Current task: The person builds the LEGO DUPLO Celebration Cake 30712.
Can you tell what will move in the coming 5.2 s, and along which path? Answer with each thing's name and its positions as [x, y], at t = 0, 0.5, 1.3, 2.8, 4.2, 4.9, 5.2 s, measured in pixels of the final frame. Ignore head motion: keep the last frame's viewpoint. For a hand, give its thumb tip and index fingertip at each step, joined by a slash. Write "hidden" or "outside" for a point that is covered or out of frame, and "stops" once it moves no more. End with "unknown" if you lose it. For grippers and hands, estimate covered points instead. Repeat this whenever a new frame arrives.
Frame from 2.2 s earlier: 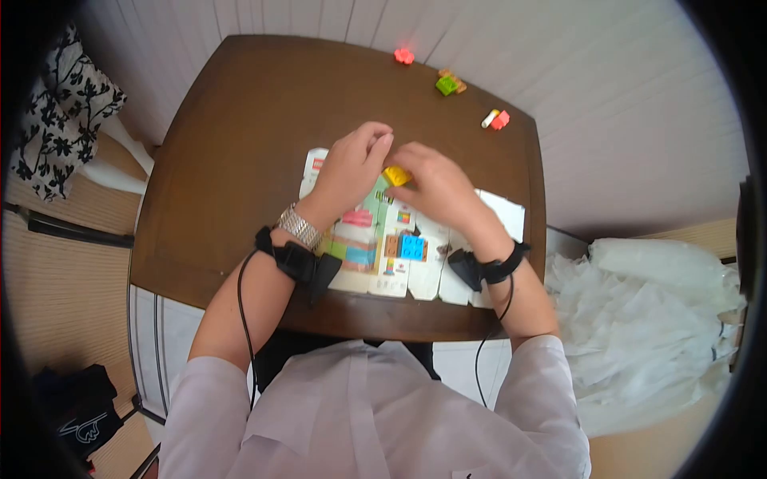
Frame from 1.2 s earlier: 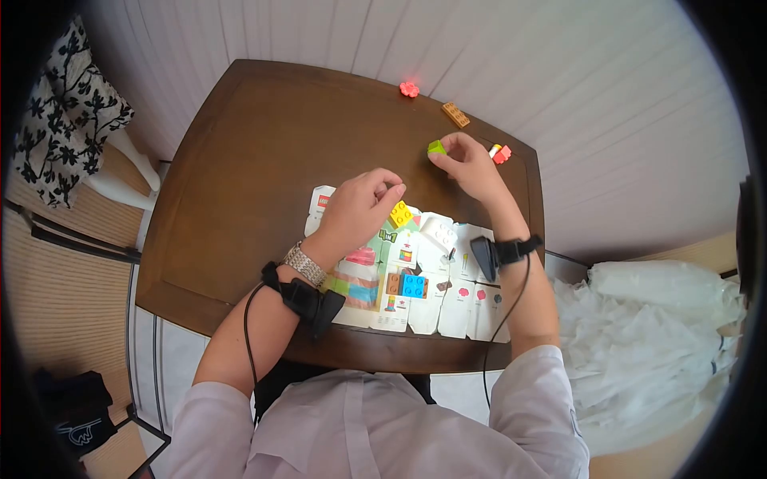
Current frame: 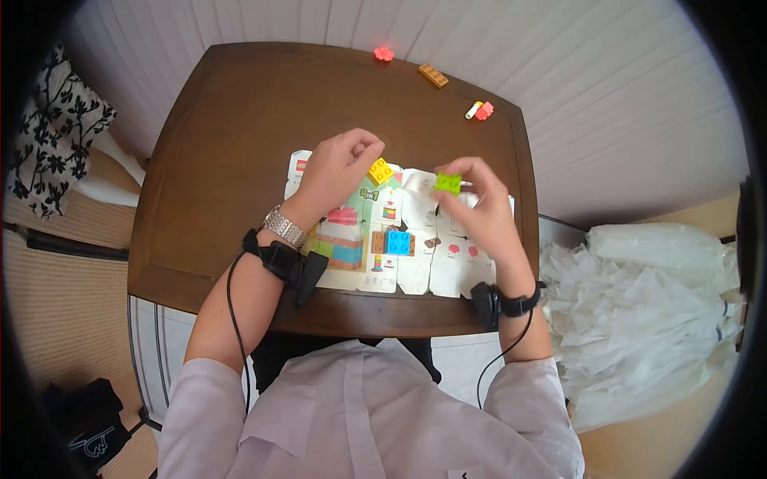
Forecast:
lime green square brick: [448, 183] [445, 155] [438, 158] stops
coral pink flower piece: [383, 54] [383, 54] [383, 54] [383, 54] [383, 54] [388, 98] [398, 136]
left hand: [378, 145]/[373, 145] [379, 146]/[374, 145] [390, 182]/[380, 154] [384, 177]/[381, 155] stops
right hand: [441, 189]/[449, 172] [442, 159]/[446, 144] [432, 158]/[434, 142] [431, 158]/[433, 144] [381, 77]/[390, 46] [405, 85]/[385, 85] [408, 138]/[399, 127]

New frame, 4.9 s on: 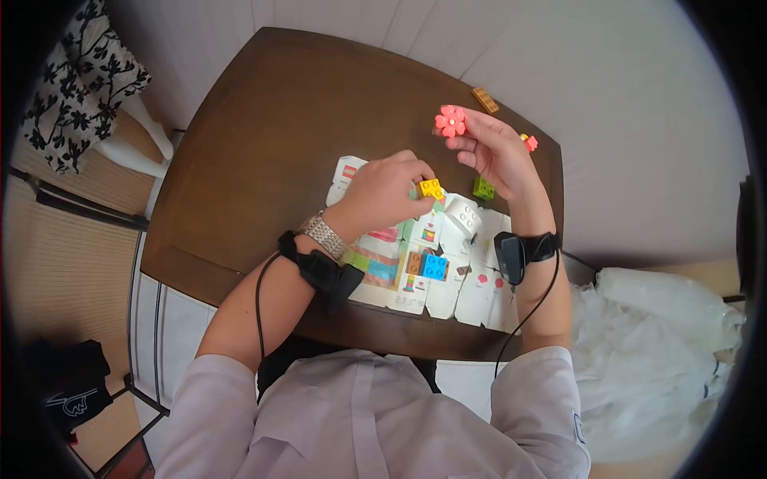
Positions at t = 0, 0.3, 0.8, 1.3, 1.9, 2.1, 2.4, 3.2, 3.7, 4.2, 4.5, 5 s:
coral pink flower piece: [449, 121] [450, 160] [444, 169] stops
right hand: [470, 112]/[447, 106] [462, 165]/[454, 152] [465, 200]/[461, 181] [491, 210]/[488, 204] [487, 213]/[482, 206] [487, 214]/[483, 205] [484, 214]/[479, 207] stops

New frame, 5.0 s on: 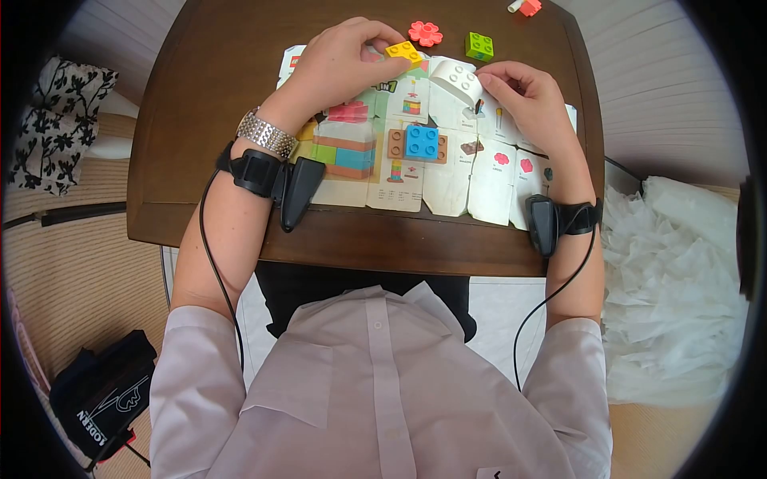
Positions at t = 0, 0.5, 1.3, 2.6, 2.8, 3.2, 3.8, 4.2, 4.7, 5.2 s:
coral pink square brick: [530, 7] [530, 7] [530, 7] [482, 117] [440, 136] [418, 130] [451, 124] [455, 123] [418, 137] [420, 137]
right hand: [484, 76]/[480, 74] [483, 77]/[479, 74] [490, 45]/[489, 33] [484, 136]/[475, 84] [448, 153]/[432, 110] [438, 152]/[407, 106] [440, 140]/[439, 97] [436, 148]/[438, 95] [404, 168]/[403, 114] [403, 169]/[407, 117]

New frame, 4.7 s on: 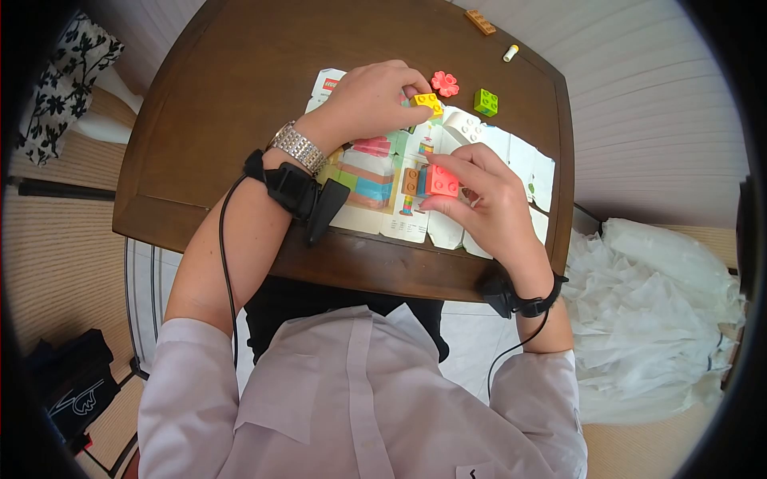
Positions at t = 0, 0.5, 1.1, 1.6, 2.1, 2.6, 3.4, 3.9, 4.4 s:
coral pink flower piece: [445, 84] [445, 84] [442, 89] [464, 102] [463, 135] [442, 150] [444, 150] [453, 144] [477, 131]
right hand: [426, 206]/[432, 158] [422, 205]/[432, 161] [451, 97]/[439, 74] [464, 111]/[457, 94] [459, 141]/[458, 125] [451, 147]/[436, 126] [449, 167]/[437, 127] [447, 158]/[446, 126] [499, 118]/[464, 118]

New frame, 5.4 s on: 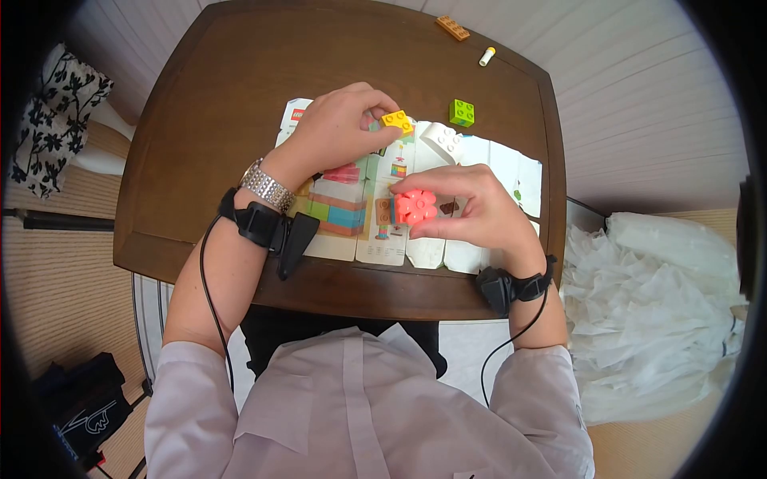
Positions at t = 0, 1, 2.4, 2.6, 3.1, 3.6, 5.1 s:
coral pink flower piece: [417, 206] [428, 186] [448, 199] [465, 175] [477, 139] [485, 130] [427, 182]
coral pink square brick: [403, 208] [407, 194] [411, 202] [414, 196] [411, 200] [399, 152] [396, 185]
blue brick on brown plate: [392, 211] [395, 203] hidden hidden [416, 211] [414, 169] [398, 203]
left hand: [397, 130]/[389, 112] [397, 129]/[389, 114] [405, 213]/[399, 182] [404, 214]/[402, 184] [395, 217]/[400, 188] [396, 182]/[391, 147] [384, 205]/[386, 173]
right hand: [411, 228]/[399, 187] [425, 205]/[411, 168] [420, 213]/[411, 172] [430, 196]/[425, 149] [454, 147]/[457, 117] [469, 125]/[463, 101] [459, 118]/[459, 90]

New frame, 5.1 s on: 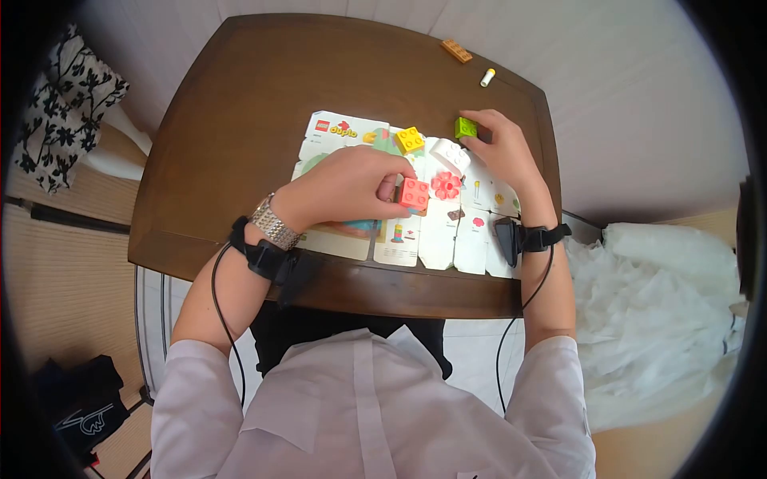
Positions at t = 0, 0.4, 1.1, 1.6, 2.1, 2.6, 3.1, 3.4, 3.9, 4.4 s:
yellow square brick: [409, 140] [409, 140] [409, 140] [410, 137] [427, 187] [424, 185] [437, 187] [429, 183] [424, 187] [422, 188]
lime green square brick: [465, 128] [423, 188] [418, 190] [419, 190] [408, 189] [405, 188] [414, 187] [407, 189] stops
coral pink square brick: [415, 193] [407, 191] [410, 206] [411, 206] [403, 197] [403, 199] [404, 196] [402, 197] [403, 202] [407, 206]
left hand: [403, 211]/[404, 182] [400, 211]/[399, 184] [404, 211]/[394, 189] [404, 212]/[391, 189] [399, 211]/[417, 171] [406, 213]/[408, 182] [402, 213]/[394, 190] [403, 211]/[394, 188] [403, 211]/[404, 186] [403, 211]/[385, 190]
right hand: [466, 135]/[467, 109] [430, 202]/[423, 168] [448, 161]/[440, 128] [411, 149]/[410, 118] [433, 200]/[414, 168] [431, 202]/[414, 170] [443, 204]/[427, 170] [434, 201]/[422, 165] [430, 201]/[416, 167] [459, 157]/[465, 147]

